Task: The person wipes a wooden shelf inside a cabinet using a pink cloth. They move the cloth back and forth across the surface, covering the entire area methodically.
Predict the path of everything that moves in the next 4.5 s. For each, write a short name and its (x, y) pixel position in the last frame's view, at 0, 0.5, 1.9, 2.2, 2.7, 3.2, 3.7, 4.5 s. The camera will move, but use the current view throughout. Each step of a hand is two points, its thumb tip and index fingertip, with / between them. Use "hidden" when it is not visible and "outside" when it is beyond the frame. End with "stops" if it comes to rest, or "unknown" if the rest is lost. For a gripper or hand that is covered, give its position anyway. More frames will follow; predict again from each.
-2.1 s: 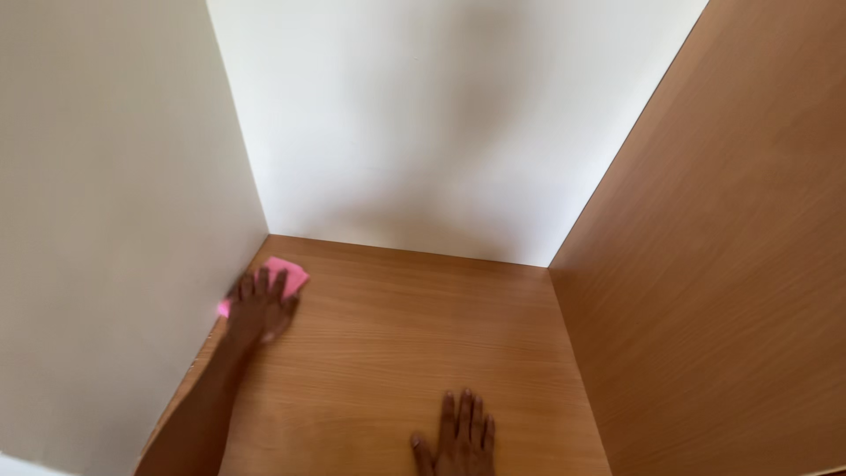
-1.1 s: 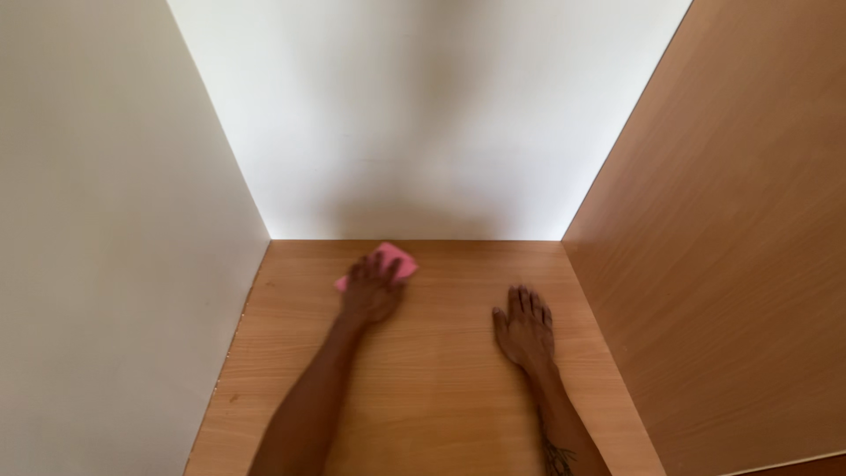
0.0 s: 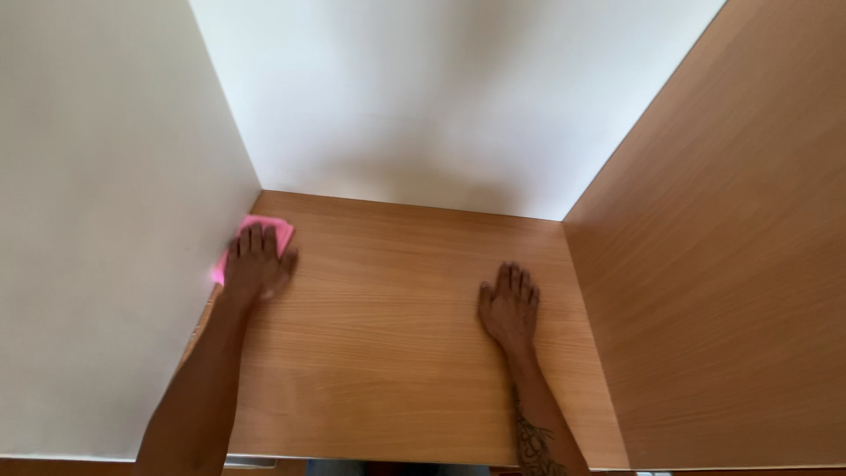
pink cloth: (256, 245) (351, 222) (284, 228) (242, 285) (198, 395) (269, 233) (326, 217) (529, 254)
left hand: (304, 250)/(275, 223) (400, 209)/(363, 183) (312, 228)/(314, 196) (273, 295)/(273, 255) (221, 414)/(222, 370) (288, 240)/(279, 214) (344, 214)/(335, 191) (545, 272)/(552, 249)
right hand: (483, 290)/(506, 269) (480, 288)/(504, 269) (508, 283)/(524, 266) (507, 285)/(522, 269) (478, 301)/(496, 280) (479, 287)/(499, 269) (497, 283)/(515, 269) (531, 262)/(543, 257)

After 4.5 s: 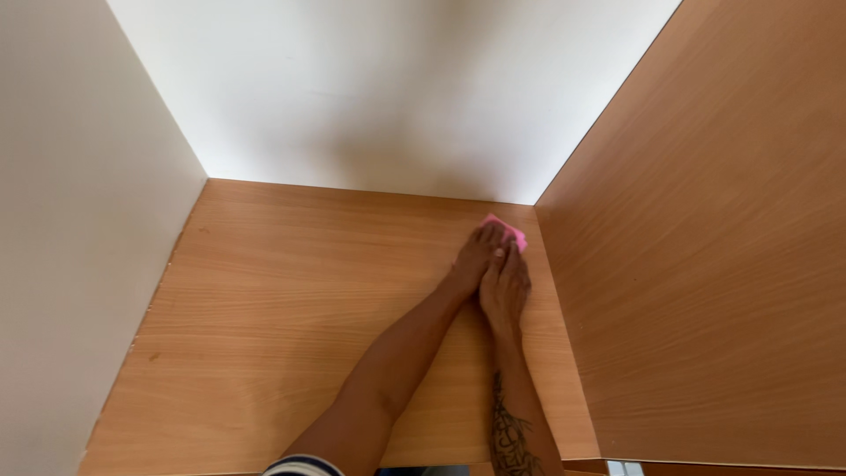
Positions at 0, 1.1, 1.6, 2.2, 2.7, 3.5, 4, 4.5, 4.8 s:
pink cloth: (501, 237) (229, 268) (448, 282) (283, 309) (161, 365) (438, 361) (362, 386) (151, 392) (208, 379)
left hand: (517, 255)/(525, 231) (264, 275)/(249, 239) (472, 298)/(473, 266) (308, 311)/(313, 273) (196, 364)/(191, 331) (463, 397)/(473, 346) (373, 417)/(391, 376) (176, 393)/(164, 359) (242, 401)/(220, 356)
right hand: (502, 246)/(515, 240) (470, 272)/(486, 252) (489, 280)/(485, 262) (472, 294)/(472, 282) (468, 294)/(466, 287) (482, 284)/(466, 289) (487, 281)/(465, 285) (490, 284)/(467, 286) (481, 281)/(463, 285)

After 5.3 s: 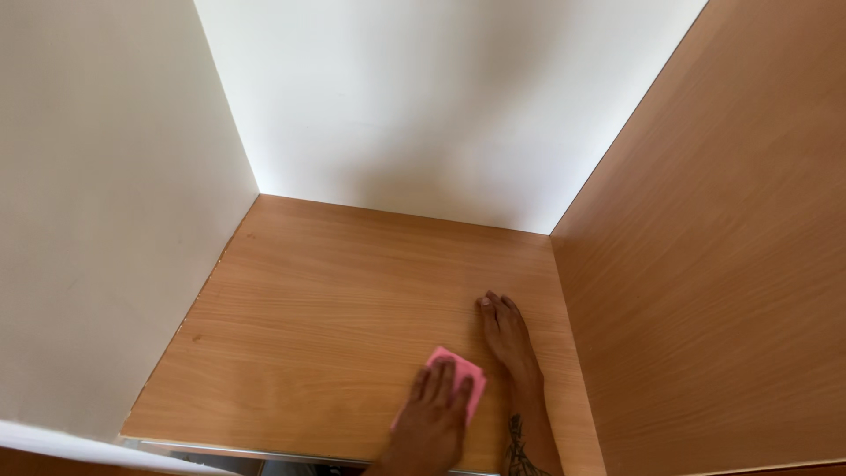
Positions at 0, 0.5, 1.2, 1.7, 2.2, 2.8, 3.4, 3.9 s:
pink cloth: (444, 385) (394, 412) (188, 378) (429, 375) (440, 417) (202, 353) (365, 238) (394, 251)
left hand: (457, 427)/(472, 380) (403, 442)/(415, 404) (212, 392)/(201, 359) (441, 405)/(451, 363) (449, 458)/(463, 418) (220, 353)/(213, 323) (381, 239)/(386, 252) (418, 250)/(421, 244)
right hand: (488, 306)/(475, 308) (487, 305)/(475, 305) (482, 308)/(476, 305) (486, 310)/(479, 309) (495, 304)/(479, 311) (477, 315)/(476, 309) (448, 423)/(466, 376) (439, 405)/(460, 360)

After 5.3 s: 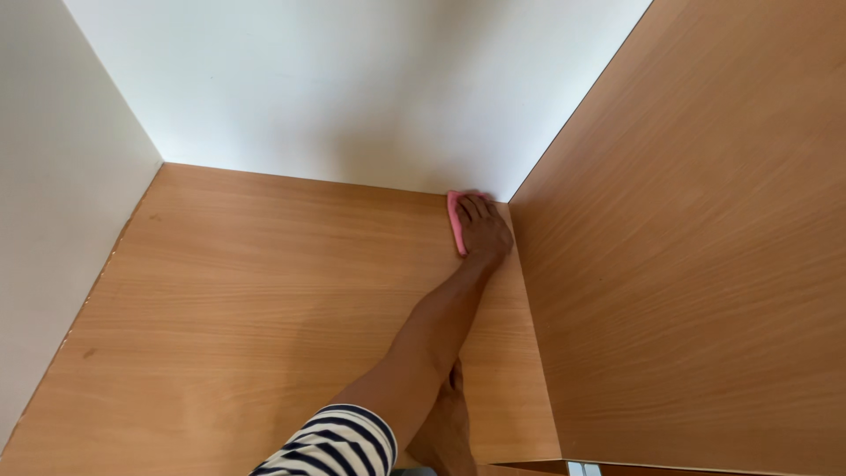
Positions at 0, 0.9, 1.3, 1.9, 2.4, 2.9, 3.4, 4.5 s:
pink cloth: (468, 221) (502, 335) (434, 263) (399, 209) (490, 228) (337, 220) (487, 235) (371, 252)
left hand: (500, 221)/(485, 197) (421, 274)/(434, 237) (275, 294)/(264, 263) (271, 294)/(257, 264) (273, 293)/(258, 264) (270, 291)/(256, 263) (275, 295)/(258, 265) (259, 291)/(257, 265)
right hand: (396, 406)/(405, 357) (491, 355)/(507, 323) (413, 275)/(409, 246) (371, 214)/(370, 182) (463, 215)/(479, 193) (324, 215)/(324, 191) (478, 228)/(474, 205) (333, 251)/(343, 216)

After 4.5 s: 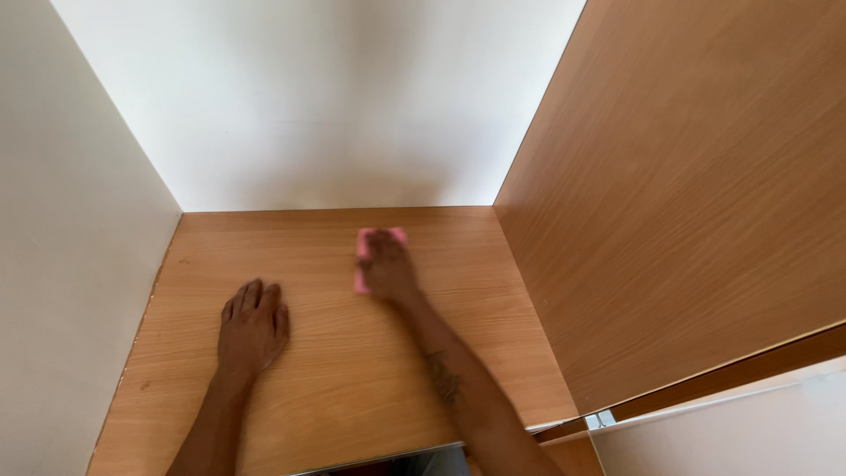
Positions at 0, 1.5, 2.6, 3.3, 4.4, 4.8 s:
pink cloth: (382, 258) (484, 225) (467, 236) (406, 267) (508, 288) (436, 279)
right hand: (349, 262)/(354, 230) (477, 216)/(482, 205) (444, 223)/(445, 200) (379, 269)/(385, 240) (490, 285)/(494, 259) (417, 286)/(421, 254)

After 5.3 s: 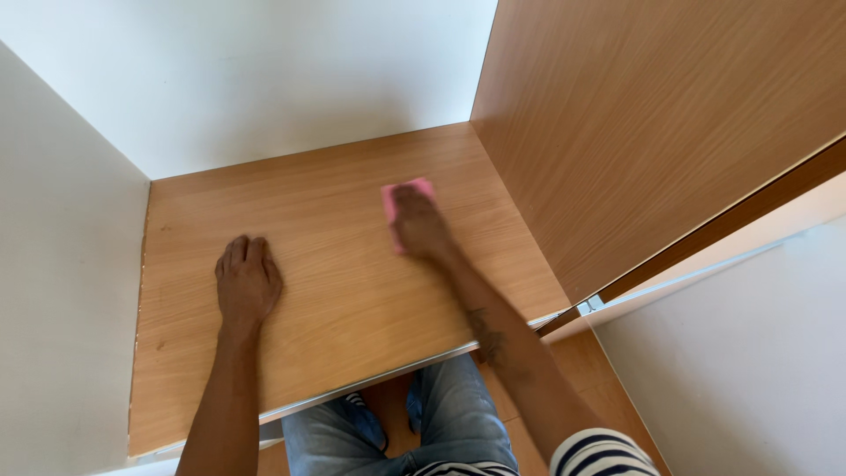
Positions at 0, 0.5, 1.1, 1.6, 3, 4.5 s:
pink cloth: (410, 213) (518, 253) (439, 218) (393, 257) (289, 352) (356, 298)
right hand: (385, 224)/(381, 186) (501, 258)/(496, 229) (417, 232)/(417, 198) (374, 269)/(365, 234) (266, 378)/(259, 334) (337, 317)/(331, 277)

